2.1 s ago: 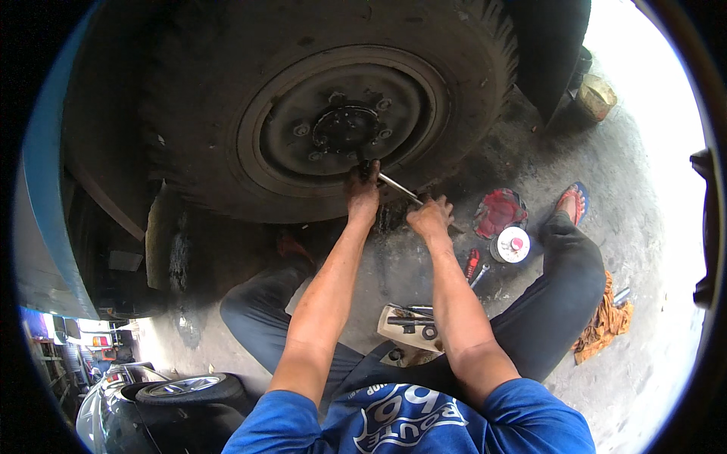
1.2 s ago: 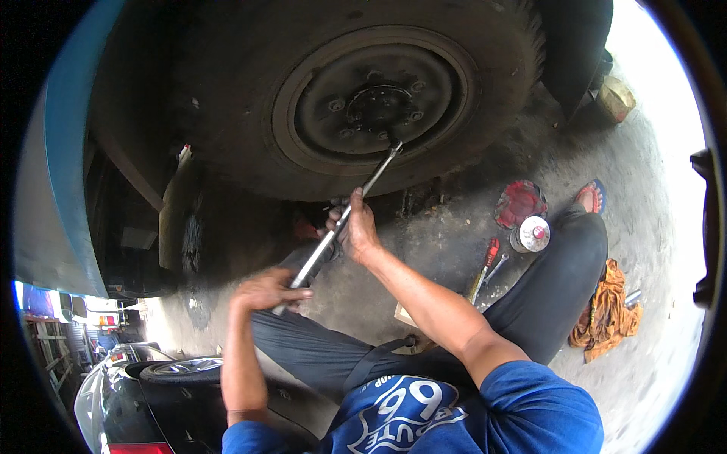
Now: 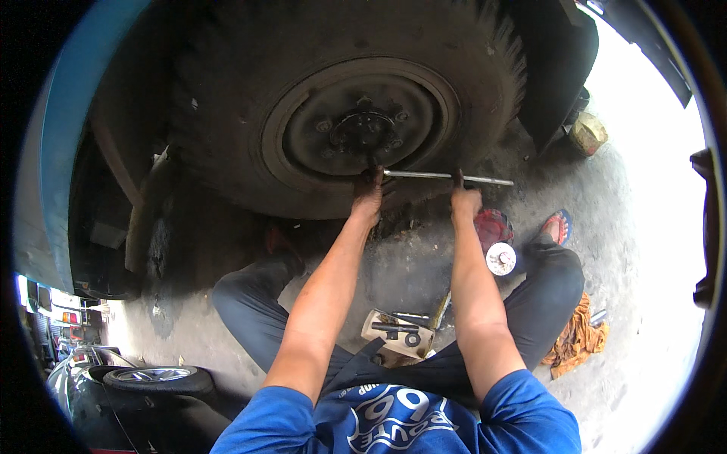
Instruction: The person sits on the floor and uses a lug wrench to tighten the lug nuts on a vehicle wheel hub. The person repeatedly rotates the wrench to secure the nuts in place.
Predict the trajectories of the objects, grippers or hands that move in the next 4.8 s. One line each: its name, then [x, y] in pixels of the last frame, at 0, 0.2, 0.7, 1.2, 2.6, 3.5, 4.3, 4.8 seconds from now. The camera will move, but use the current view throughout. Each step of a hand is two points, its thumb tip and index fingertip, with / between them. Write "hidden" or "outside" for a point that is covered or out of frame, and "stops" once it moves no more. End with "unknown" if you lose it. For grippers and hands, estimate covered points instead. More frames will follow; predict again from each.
long silver lug wrench: [441, 176] [442, 178] [425, 195] [486, 157] [473, 107] [482, 179] [438, 128] [389, 81]
left hand: [378, 166]/[378, 167] [382, 166]/[376, 163] [388, 161]/[382, 166] [391, 160]/[402, 156] [408, 160]/[415, 152] [397, 170]/[397, 164] [401, 154]/[404, 146] [393, 147]/[398, 138]
right hand: [457, 177]/[477, 191] [452, 190]/[477, 170] [441, 215]/[444, 203] [528, 157]/[511, 137] [501, 57]/[493, 39] [543, 186]/[548, 178] [249, 120]/[233, 130] [288, 41]/[289, 38]

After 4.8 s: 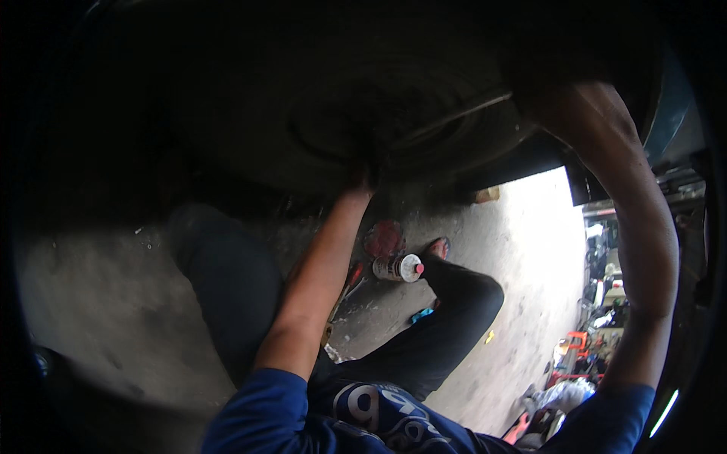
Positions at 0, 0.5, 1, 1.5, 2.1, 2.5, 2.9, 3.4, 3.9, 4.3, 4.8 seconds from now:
long silver lug wrench: [468, 111] [467, 152] [467, 162] [446, 174] [422, 179] [454, 213] [484, 208] [496, 192] [495, 190] [465, 193] [365, 212]
left hand: [369, 139]/[374, 132] [353, 142]/[359, 137] [361, 131]/[368, 122] [354, 139]/[358, 135] [349, 136]/[352, 131] [366, 153]/[373, 153] [385, 149]/[389, 149] [381, 149]/[388, 143] [378, 149]/[385, 143] [385, 144]/[388, 142] [374, 154]/[373, 154]
right hand: [530, 67]/[523, 59] [533, 145]/[535, 134] [535, 171]/[533, 166] [511, 189]/[503, 177] [473, 191]/[473, 188] [508, 244]/[511, 243] [545, 243]/[547, 240] [551, 217]/[555, 208] [541, 221]/[548, 203] [520, 219]/[520, 209] [353, 244]/[356, 240]

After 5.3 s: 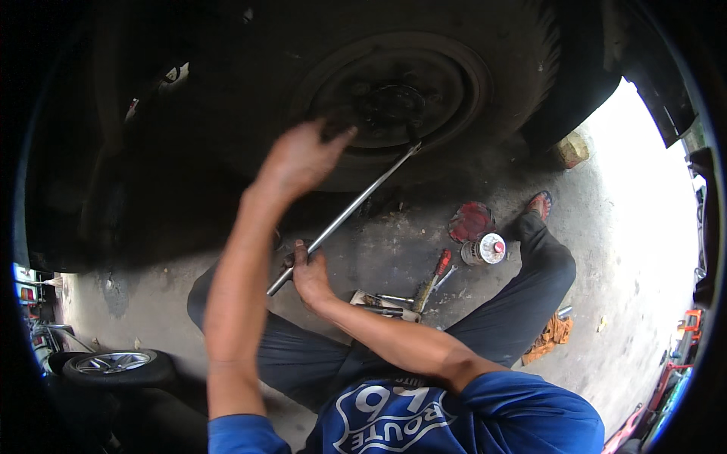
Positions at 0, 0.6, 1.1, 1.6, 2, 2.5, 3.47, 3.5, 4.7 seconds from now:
long silver lug wrench: [344, 216] [528, 147] [530, 162] [446, 183] [380, 221] [501, 183] [466, 231] [479, 224] [486, 209]
left hand: [347, 137]/[320, 129] [414, 126]/[427, 123] [421, 118]/[430, 116] [418, 138]/[411, 142] [422, 150]/[403, 147] [416, 132]/[420, 138] [419, 138]/[421, 141] [420, 136]/[422, 138] [425, 135]/[427, 138]
right hand: [294, 240]/[294, 248] [569, 148]/[517, 146] [586, 166]/[589, 166] [456, 204]/[467, 197] [354, 262]/[357, 268] [550, 215]/[542, 195] [472, 267]/[481, 243] [497, 263]/[502, 236] [503, 252]/[512, 215]

